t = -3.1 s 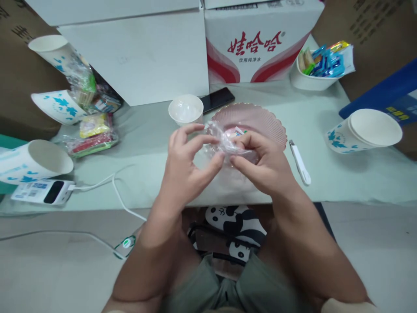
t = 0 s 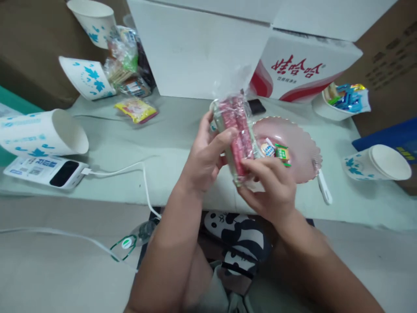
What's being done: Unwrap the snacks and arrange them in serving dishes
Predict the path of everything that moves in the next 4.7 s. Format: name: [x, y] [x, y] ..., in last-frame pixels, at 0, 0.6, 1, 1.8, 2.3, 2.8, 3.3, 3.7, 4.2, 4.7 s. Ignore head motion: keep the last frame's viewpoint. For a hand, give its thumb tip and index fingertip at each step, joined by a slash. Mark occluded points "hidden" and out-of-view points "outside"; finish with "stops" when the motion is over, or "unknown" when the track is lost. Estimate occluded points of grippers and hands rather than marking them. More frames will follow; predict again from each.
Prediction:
bunch of red and green snack sticks: [236, 137] [288, 168] [284, 164] [286, 156] [302, 147] [289, 144] [303, 151] [315, 156] [293, 137] [267, 138]
clear plastic wrap: [236, 109] [293, 165] [289, 157] [292, 151] [310, 139] [294, 139] [310, 144] [322, 149] [297, 130] [268, 134]
white utility knife: [324, 187] [324, 187] [324, 187] [324, 187] [324, 187] [324, 187] [348, 167] [301, 178] [281, 188] [368, 156]
left hand: [234, 125]/[221, 111] [269, 153]/[255, 142] [254, 151]/[248, 150] unknown
right hand: [243, 176]/[240, 164] [260, 189]/[257, 182] [262, 190]/[258, 189] [262, 181]/[266, 182] [272, 175]/[276, 176] [321, 172]/[330, 172] [354, 161]/[337, 164] [298, 169]/[286, 186] [277, 193]/[275, 208] [351, 162]/[347, 169]

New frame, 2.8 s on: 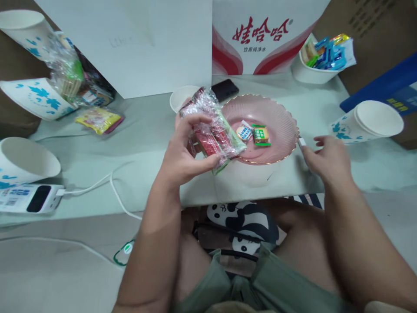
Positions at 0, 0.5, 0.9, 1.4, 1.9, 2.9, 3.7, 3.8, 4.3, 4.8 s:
bunch of red and green snack sticks: [211, 132] [218, 139] [223, 143] [205, 123] [193, 128] [238, 163] [240, 167] [238, 170] [237, 158] [250, 151]
clear plastic wrap: [211, 126] [223, 129] [232, 132] [211, 113] [194, 124] [248, 149] [245, 149] [242, 150] [239, 151] [250, 138]
white utility knife: [304, 148] [300, 141] [253, 163] [238, 177] [338, 121] [314, 148] stops
right hand: [302, 146]/[311, 144] [309, 132]/[299, 139] [248, 155]/[247, 173] [234, 183]/[239, 197] [326, 131]/[322, 139] [252, 163]/[241, 163] [254, 164]/[244, 162] [250, 164]/[242, 163] [248, 157]/[237, 146] [259, 161]/[258, 141]

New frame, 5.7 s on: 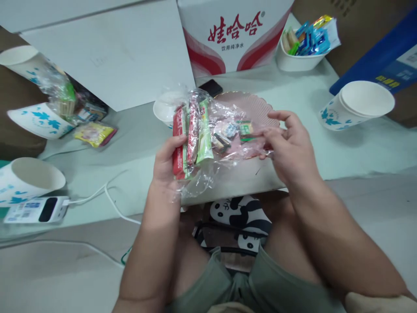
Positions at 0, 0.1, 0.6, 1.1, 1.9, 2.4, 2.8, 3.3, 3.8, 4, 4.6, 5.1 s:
bunch of red and green snack sticks: [192, 137] [191, 138] [207, 145] [214, 135] [233, 114] [235, 129] stops
clear plastic wrap: [225, 139] [223, 144] [215, 142] [225, 108] [243, 32] [152, 88] [195, 169] [235, 175] [229, 168] [231, 163] [233, 165] [239, 164]
left hand: [190, 134]/[195, 130] [192, 134]/[196, 129] [215, 144]/[211, 135] [228, 148]/[199, 119] [215, 38]/[231, 39] [115, 54]/[146, 52] [156, 135]/[176, 139] [208, 194]/[198, 142] [182, 137]/[181, 146] [188, 138]/[192, 142] [176, 132]/[179, 142] [170, 141]/[172, 151]
right hand: [264, 130]/[269, 117] [288, 129]/[295, 109] [217, 167]/[223, 155] [206, 162]/[226, 125] [244, 106]/[252, 91] [265, 109]/[255, 103] [231, 147]/[250, 110] [254, 131]/[259, 135] [272, 136]/[275, 146] [278, 131]/[280, 140] [277, 142]/[278, 148] [314, 140]/[303, 150]

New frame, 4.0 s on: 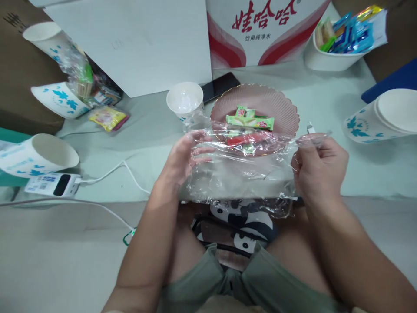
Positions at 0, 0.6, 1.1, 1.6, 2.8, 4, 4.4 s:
clear plastic wrap: [241, 165] [243, 167] [250, 168] [234, 166] [224, 171] [227, 164] [231, 175]
left hand: [199, 134]/[203, 138] [188, 125]/[190, 136] [181, 134]/[182, 144] [198, 158]/[192, 137] [223, 162]/[220, 158] [223, 160]/[218, 159] [199, 145]/[206, 163]
right hand: [297, 137]/[297, 147] [294, 149]/[294, 155] [339, 152]/[323, 162] [304, 159]/[311, 148] [250, 164]/[244, 163] [241, 168]/[243, 161] [266, 163]/[255, 176]

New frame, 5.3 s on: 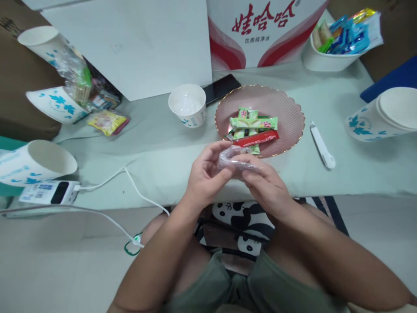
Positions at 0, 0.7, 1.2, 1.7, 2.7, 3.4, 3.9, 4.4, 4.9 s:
clear plastic wrap: [237, 162] [181, 96] hidden hidden hidden hidden hidden hidden hidden
white utility knife: [323, 146] [323, 146] [323, 146] [323, 146] hidden [318, 145] [338, 175] [221, 165] [328, 182]
yellow and pink wafer packets: [108, 123] [108, 123] [108, 123] [108, 123] hidden [225, 151] [217, 142] [212, 140] [202, 136]
clear plastic wrap: hidden hidden hidden hidden hidden [228, 152] [220, 147] [209, 145] [198, 138]
left hand: [239, 164]/[231, 145] [197, 153]/[193, 160] [181, 150]/[176, 158] [164, 147]/[156, 159] [177, 153]/[207, 153] [228, 160]/[206, 127] [214, 155]/[196, 124] [212, 154]/[193, 119] [190, 145]/[173, 113]
right hand: [239, 172]/[229, 169] [191, 109]/[187, 107] [186, 100]/[190, 105] [131, 100]/[124, 93] unknown

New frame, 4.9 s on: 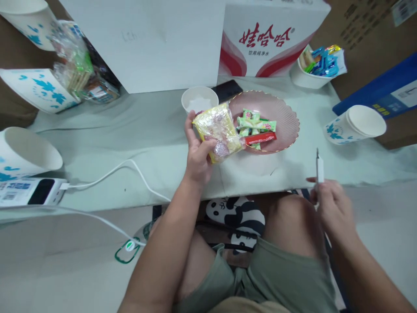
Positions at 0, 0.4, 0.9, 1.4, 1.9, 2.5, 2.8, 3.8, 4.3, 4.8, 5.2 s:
white utility knife: [320, 172] [319, 158] [324, 157] stops
yellow and pink wafer packets: [218, 132] [227, 141] [240, 151] [235, 152] [219, 133] [211, 130] [217, 132] [231, 142] [232, 147] [215, 142] [227, 147]
clear plastic wrap: [220, 132] [230, 143] [243, 151] [253, 142] [212, 89] [203, 110] [211, 108] [232, 106] [238, 110] [249, 155] [244, 163]
left hand: [216, 137]/[195, 108] [230, 147]/[212, 113] [239, 150]/[230, 123] [233, 144]/[231, 125] [221, 129]/[213, 122] [207, 123]/[206, 119] [208, 124]/[214, 116] [235, 144]/[222, 128] [241, 153]/[223, 131] [210, 131]/[220, 129] [215, 132]/[224, 132]
right hand: [316, 184]/[304, 187] [317, 162]/[323, 162] [253, 161]/[249, 163] [264, 133]/[269, 140] [234, 154]/[232, 151] [241, 165]/[233, 172] [244, 158]/[246, 159] [240, 143]/[249, 153] [238, 143]/[247, 153] [277, 122]/[281, 119] [248, 144]/[250, 140]

